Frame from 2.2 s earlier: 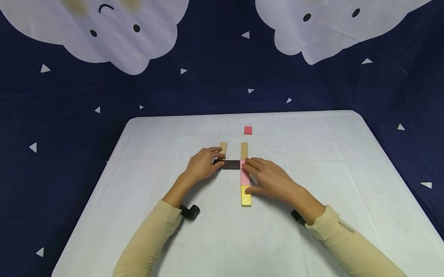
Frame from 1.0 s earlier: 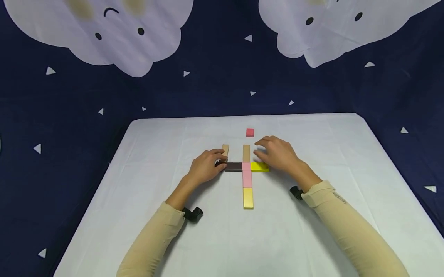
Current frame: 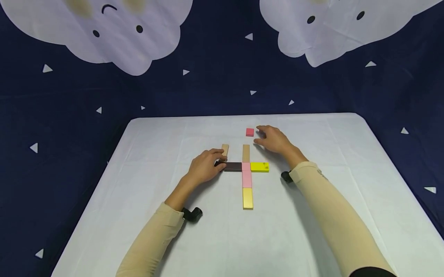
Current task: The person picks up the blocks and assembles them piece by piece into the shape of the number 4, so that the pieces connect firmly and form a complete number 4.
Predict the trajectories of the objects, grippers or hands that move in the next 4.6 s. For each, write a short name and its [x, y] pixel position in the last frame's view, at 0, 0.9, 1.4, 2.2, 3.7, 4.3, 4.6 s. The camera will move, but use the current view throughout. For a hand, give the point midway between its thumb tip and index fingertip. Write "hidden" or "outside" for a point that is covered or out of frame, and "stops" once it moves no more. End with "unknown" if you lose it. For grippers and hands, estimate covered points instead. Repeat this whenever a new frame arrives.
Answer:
small coral-red square block: [250, 132] [249, 132] [249, 134] [235, 139] [228, 141] stops
right hand: [256, 134] [251, 133] [252, 134] [237, 139] [231, 139] stops

